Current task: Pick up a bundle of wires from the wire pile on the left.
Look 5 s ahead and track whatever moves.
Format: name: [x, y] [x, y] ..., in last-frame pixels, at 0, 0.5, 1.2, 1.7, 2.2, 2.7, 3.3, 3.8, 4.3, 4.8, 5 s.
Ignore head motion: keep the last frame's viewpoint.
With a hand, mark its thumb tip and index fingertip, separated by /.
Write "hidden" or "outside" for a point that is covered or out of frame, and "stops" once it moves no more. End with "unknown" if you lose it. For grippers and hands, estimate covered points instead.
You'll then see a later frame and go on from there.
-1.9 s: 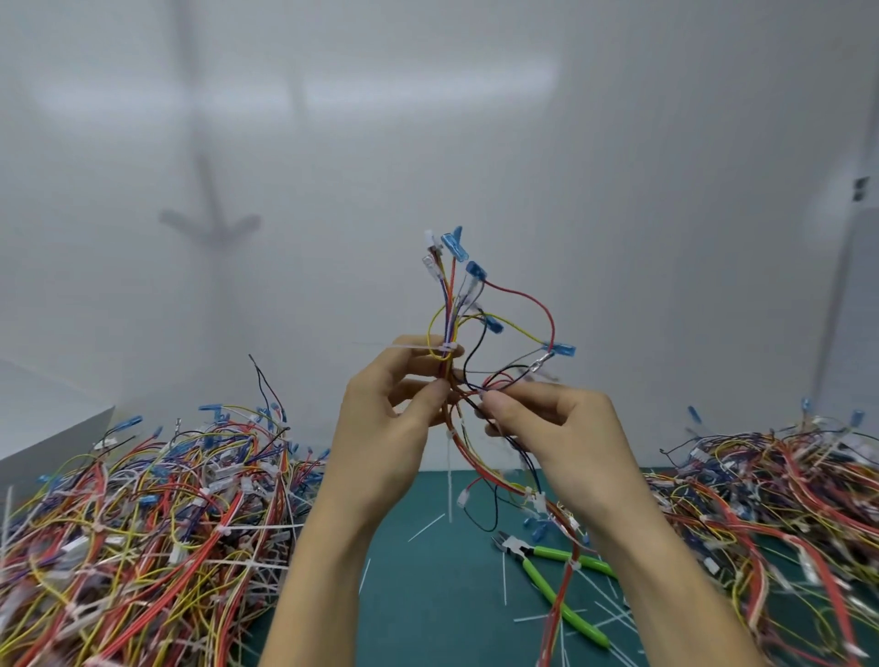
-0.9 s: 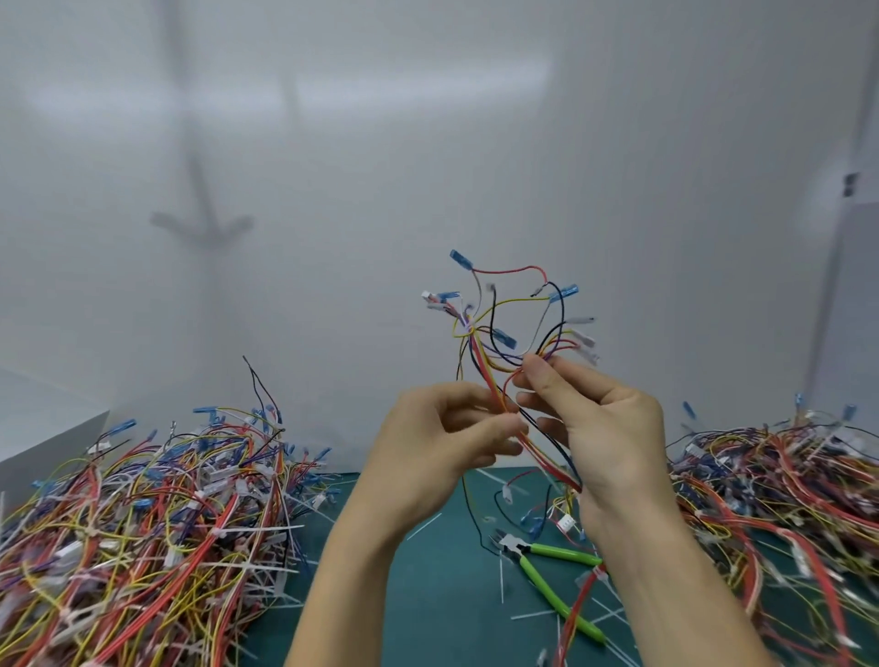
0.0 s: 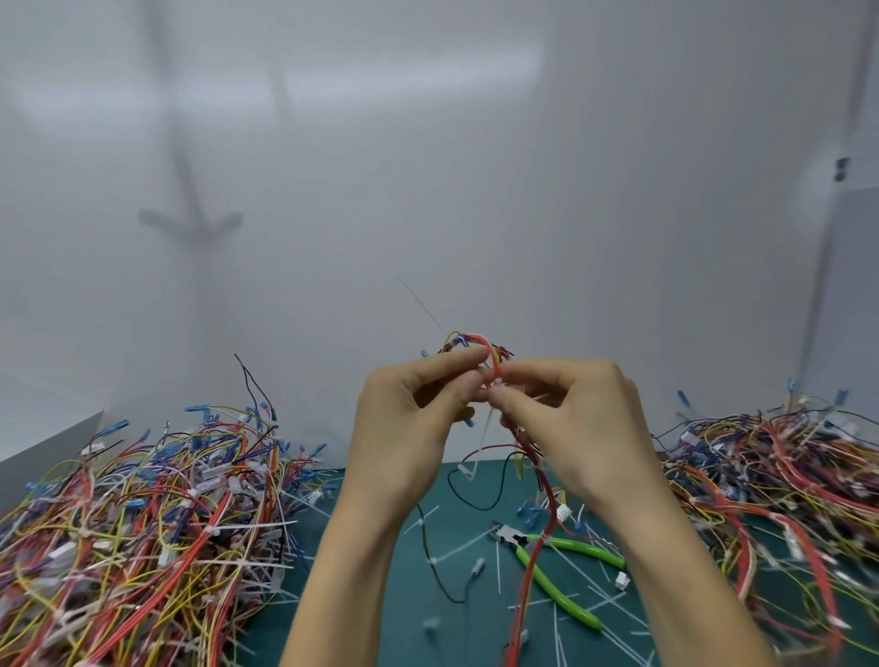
multicolored wire bundle: [500, 399] [531, 396] [546, 374] [523, 369] [526, 366] [484, 404] [481, 455] [530, 431] [534, 429] [555, 428] [574, 428]
left hand: [478, 377]/[492, 350] [519, 452]/[488, 429] [435, 498]/[417, 513] [394, 400]/[402, 399] [381, 415]/[410, 396] [390, 377]/[395, 349] [432, 377]/[450, 353] [457, 402]/[464, 400] [413, 370]/[429, 373] [440, 425]/[454, 447] [443, 522]/[463, 500]
right hand: [482, 381]/[481, 375] [551, 344]/[543, 339] [600, 332]/[592, 318] [583, 331]/[570, 322] [581, 332]/[575, 324] [493, 390]/[485, 387] [460, 416]/[450, 414] [532, 350]/[530, 342] [541, 345]/[538, 337] [561, 338]/[560, 330] [600, 330]/[600, 323]

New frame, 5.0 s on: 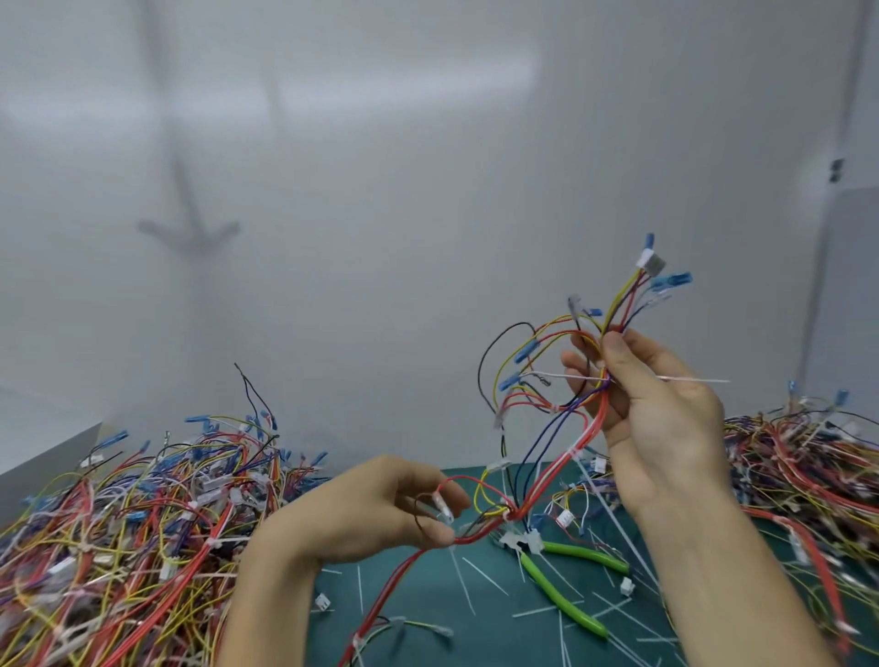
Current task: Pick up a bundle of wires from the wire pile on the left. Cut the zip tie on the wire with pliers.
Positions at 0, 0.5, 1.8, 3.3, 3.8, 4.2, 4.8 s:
multicolored wire bundle: [577, 433] [576, 429] [503, 422] [458, 425] [456, 432] [426, 424] [419, 420]
green-handled cutting pliers: [548, 564] [548, 564] [548, 564] [548, 564] [542, 575] [514, 515] [479, 429]
left hand: [447, 530]/[466, 508] [463, 560]/[467, 542] [339, 365]/[337, 347] [475, 398]/[472, 406] [468, 395]/[468, 399] [441, 388]/[444, 386] [421, 378]/[433, 374]
right hand: [600, 335]/[600, 328] [612, 335]/[613, 325] [562, 350]/[559, 346] [523, 400]/[508, 385] [532, 569]/[545, 542] [501, 511]/[531, 512] [475, 412]/[479, 441]

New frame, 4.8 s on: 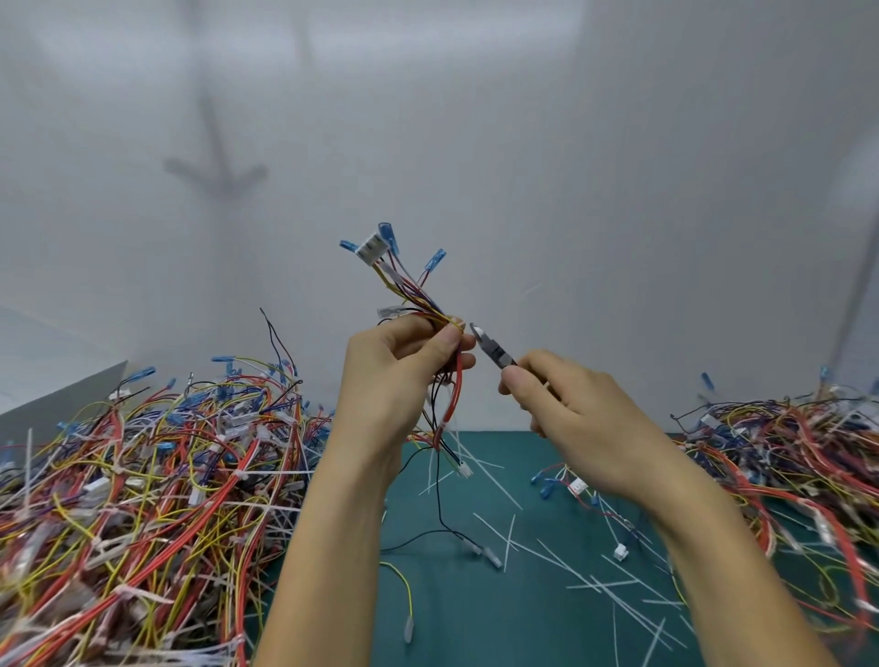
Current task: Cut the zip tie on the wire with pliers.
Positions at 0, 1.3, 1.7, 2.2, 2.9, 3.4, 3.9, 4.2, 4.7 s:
multicolored wire bundle: [448, 371] [462, 371] [462, 370] [463, 369] [461, 367] [491, 379] [521, 379] [489, 384] [471, 373]
green-handled cutting pliers: [519, 377] [532, 373] [532, 374] [528, 377] [527, 380] [541, 364] [575, 338] [537, 354] [537, 378]
left hand: [453, 329]/[466, 326] [460, 328]/[480, 339] [462, 333]/[479, 344] [465, 329]/[483, 332] [457, 326]/[473, 326] [491, 329]/[499, 329] [474, 316]/[472, 347] [503, 317]/[504, 355] [447, 333]/[460, 341]
right hand: [507, 366]/[506, 397] [509, 359]/[516, 401] [505, 363]/[521, 406] [507, 360]/[524, 413] [503, 337]/[501, 391] [491, 352]/[497, 373] [524, 328]/[524, 347] [490, 366]/[483, 354] [503, 344]/[493, 383]

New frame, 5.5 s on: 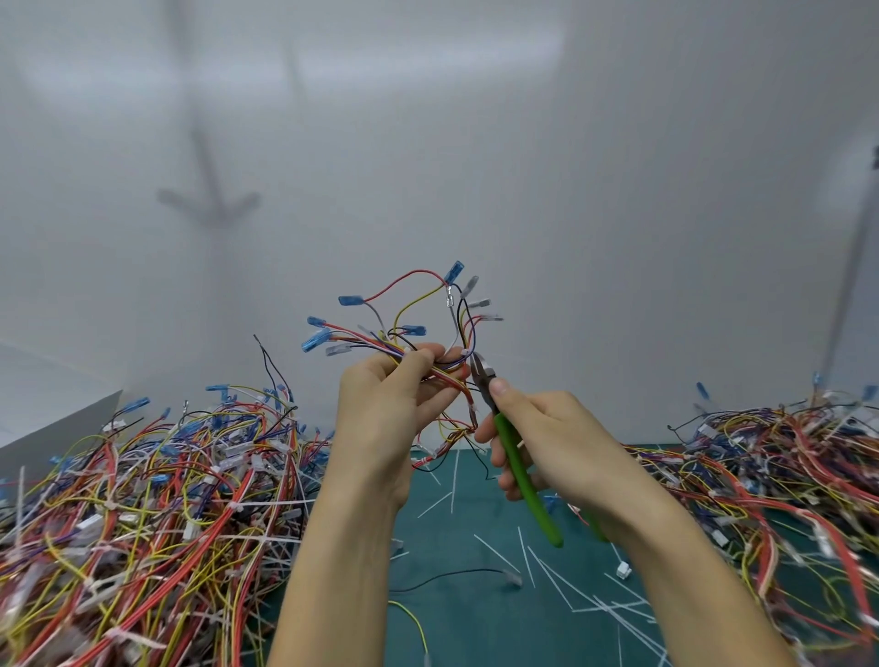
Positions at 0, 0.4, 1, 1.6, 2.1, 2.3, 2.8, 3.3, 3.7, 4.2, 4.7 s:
multicolored wire bundle: [460, 389] [463, 389] [467, 390] [469, 389] [463, 391] [455, 390] [481, 400] [530, 393] [503, 407] [479, 411] [434, 406]
green-handled cutting pliers: [511, 437] [512, 433] [517, 435] [518, 438] [533, 426] [546, 416] [533, 384] [585, 363] [552, 382] [532, 399] [540, 422]
left hand: [429, 350]/[445, 352] [433, 351]/[449, 353] [435, 351]/[453, 352] [439, 351]/[456, 351] [440, 346]/[457, 356] [435, 332]/[451, 348] [447, 334]/[476, 354] [409, 311]/[422, 348] [490, 356]/[492, 345] [486, 358]/[470, 342] [386, 322]/[379, 348]
right hand: [490, 375]/[478, 442] [497, 372]/[480, 443] [501, 371]/[483, 444] [498, 371]/[480, 444] [516, 361]/[494, 427] [532, 356]/[505, 421] [476, 381]/[489, 390] [543, 345]/[533, 358] [506, 376]/[499, 394] [479, 391]/[471, 408] [525, 358]/[488, 418]

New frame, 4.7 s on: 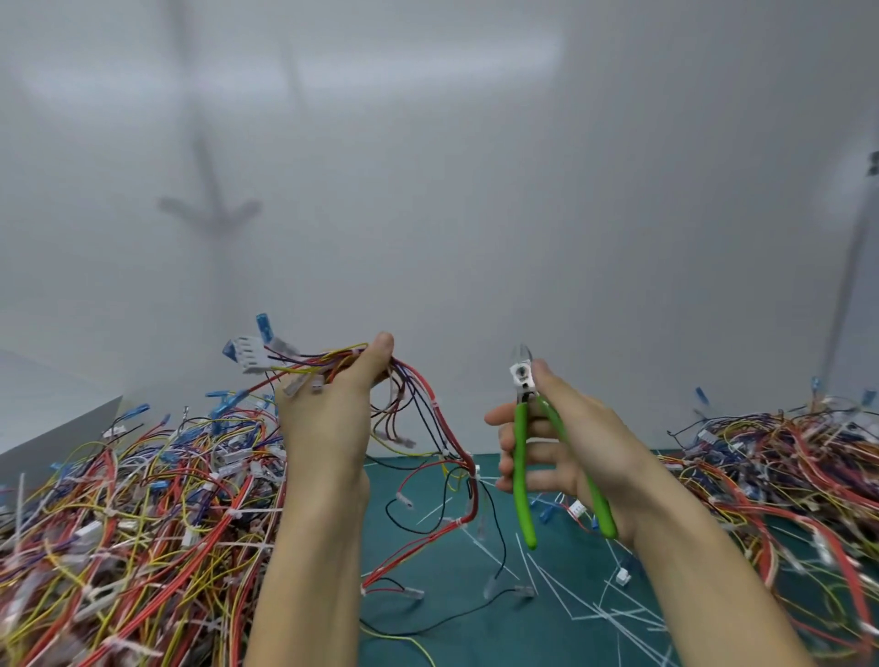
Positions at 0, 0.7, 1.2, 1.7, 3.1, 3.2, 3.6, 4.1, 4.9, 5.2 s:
multicolored wire bundle: [433, 413] [416, 409] [426, 406] [439, 403] [441, 398] [441, 396] [443, 396] [443, 397] [442, 392] [450, 401]
green-handled cutting pliers: [538, 429] [477, 427] [483, 426] [503, 442] [503, 446] [503, 443] [500, 437] [504, 439] [515, 440] [534, 399]
left hand: [385, 329]/[378, 355] [361, 337]/[352, 370] [371, 331]/[365, 359] [390, 331]/[390, 365] [387, 315]/[392, 362] [385, 314]/[390, 361] [391, 316]/[392, 356] [395, 319]/[401, 354] [389, 313]/[385, 326] [401, 323]/[402, 342]
right hand: [523, 364]/[486, 425] [462, 413]/[476, 459] [469, 411]/[480, 460] [480, 401]/[483, 462] [481, 399]/[480, 472] [481, 396]/[480, 470] [475, 394]/[477, 464] [479, 395]/[482, 469] [494, 385]/[479, 457] [479, 388]/[486, 402]

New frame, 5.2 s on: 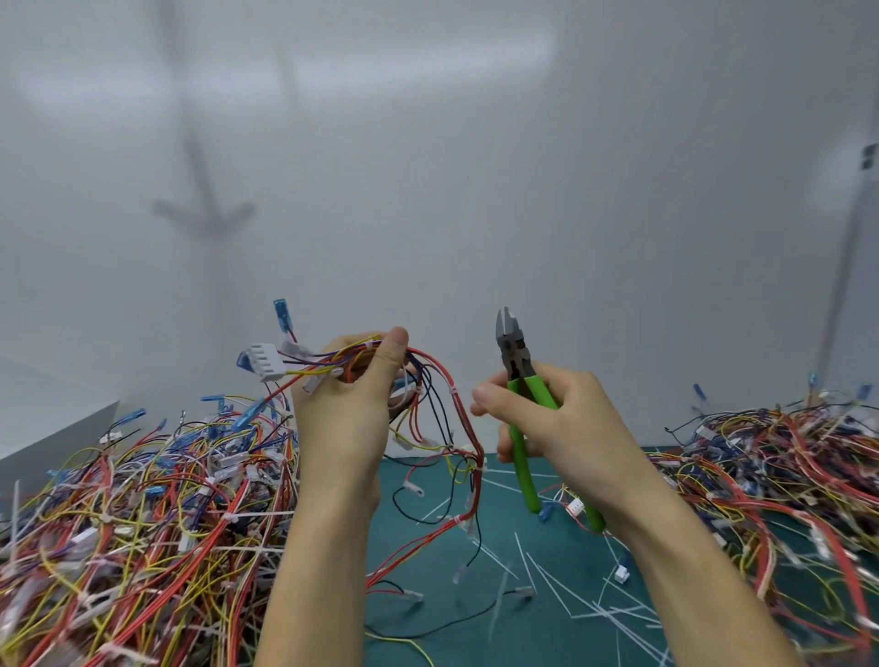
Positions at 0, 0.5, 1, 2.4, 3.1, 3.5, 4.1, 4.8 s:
multicolored wire bundle: [445, 402] [517, 421] [541, 396] [536, 390] [528, 386] [501, 406] [465, 422] [470, 418]
green-handled cutting pliers: [529, 399] [556, 382] [597, 369] [593, 364] [585, 359] [592, 352] [511, 405] [516, 418]
left hand: [395, 324]/[396, 344] [466, 348]/[476, 353] [506, 387]/[509, 415] [448, 374]/[447, 396] [536, 454]/[528, 448] [515, 440]/[516, 439] [443, 393]/[455, 394] [449, 380]/[460, 381]
right hand: [473, 388]/[481, 402] [497, 364]/[507, 384] [548, 338]/[552, 355] [549, 343]/[549, 349] [539, 337]/[540, 339] [548, 329]/[545, 338] [492, 390]/[513, 441] [481, 399]/[519, 434]

